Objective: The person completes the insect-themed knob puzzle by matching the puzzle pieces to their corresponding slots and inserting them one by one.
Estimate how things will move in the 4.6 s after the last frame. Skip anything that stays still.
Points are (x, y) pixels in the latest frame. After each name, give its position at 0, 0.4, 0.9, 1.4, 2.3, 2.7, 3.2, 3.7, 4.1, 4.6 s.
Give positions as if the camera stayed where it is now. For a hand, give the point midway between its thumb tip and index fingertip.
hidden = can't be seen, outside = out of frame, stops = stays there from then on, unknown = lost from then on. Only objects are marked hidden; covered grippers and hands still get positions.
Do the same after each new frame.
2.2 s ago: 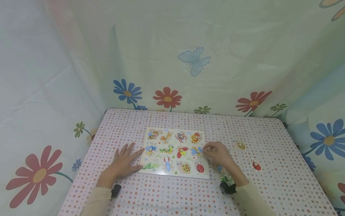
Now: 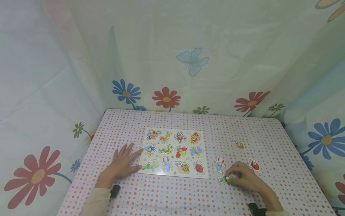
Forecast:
green grasshopper puzzle piece: (226, 179) (223, 176) (212, 168) (195, 162) (160, 161) (151, 164) stops
right hand: (233, 179) (232, 176) (221, 169) (204, 164) (170, 162) (161, 164) (158, 165) (157, 167) (157, 167) (159, 163)

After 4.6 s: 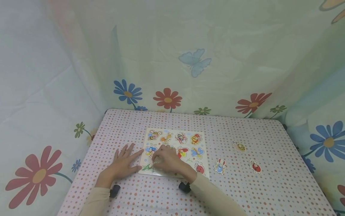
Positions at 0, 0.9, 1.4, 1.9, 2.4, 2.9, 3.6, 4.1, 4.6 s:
blue and red stag beetle puzzle piece: (220, 166) (220, 166) (220, 166) (220, 166) (220, 167) (220, 167) (219, 166) (212, 163) (198, 160)
right hand: (160, 164) (191, 156) (214, 158) (227, 163) (228, 166) (228, 166) (228, 165) (221, 163) (207, 161)

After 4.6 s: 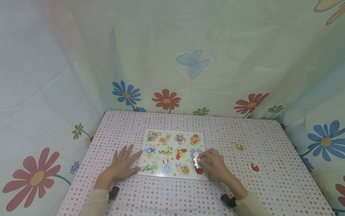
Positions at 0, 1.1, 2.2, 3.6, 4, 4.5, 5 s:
blue and red stag beetle puzzle piece: (197, 160) (170, 163) (167, 166) stops
right hand: (206, 161) (179, 163) (173, 167) (191, 154) (210, 148) (237, 142) (247, 141)

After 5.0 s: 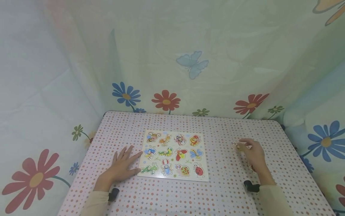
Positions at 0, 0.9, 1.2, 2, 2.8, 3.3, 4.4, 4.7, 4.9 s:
yellow spotted bug puzzle piece: (238, 147) (238, 147) (237, 147) (223, 150) (199, 161) (190, 164) (182, 170) stops
right hand: (247, 142) (247, 147) (247, 146) (233, 150) (208, 162) (199, 166) (190, 171) stops

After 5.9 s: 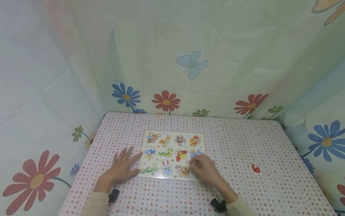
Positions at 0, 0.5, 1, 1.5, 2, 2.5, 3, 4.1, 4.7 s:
red ladybug puzzle piece: (255, 168) (255, 168) (255, 168) (255, 168) (255, 168) (255, 168) (255, 168) (236, 162) (217, 163)
right hand: (197, 166) (215, 160) (238, 153) (260, 155) (264, 162) (263, 166) (264, 166) (245, 161) (225, 163)

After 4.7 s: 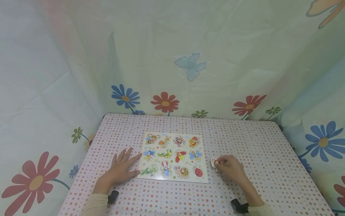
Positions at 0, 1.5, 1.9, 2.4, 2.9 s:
red ladybug puzzle piece: (216, 164) (198, 171) stops
right hand: (224, 163) (204, 170) stops

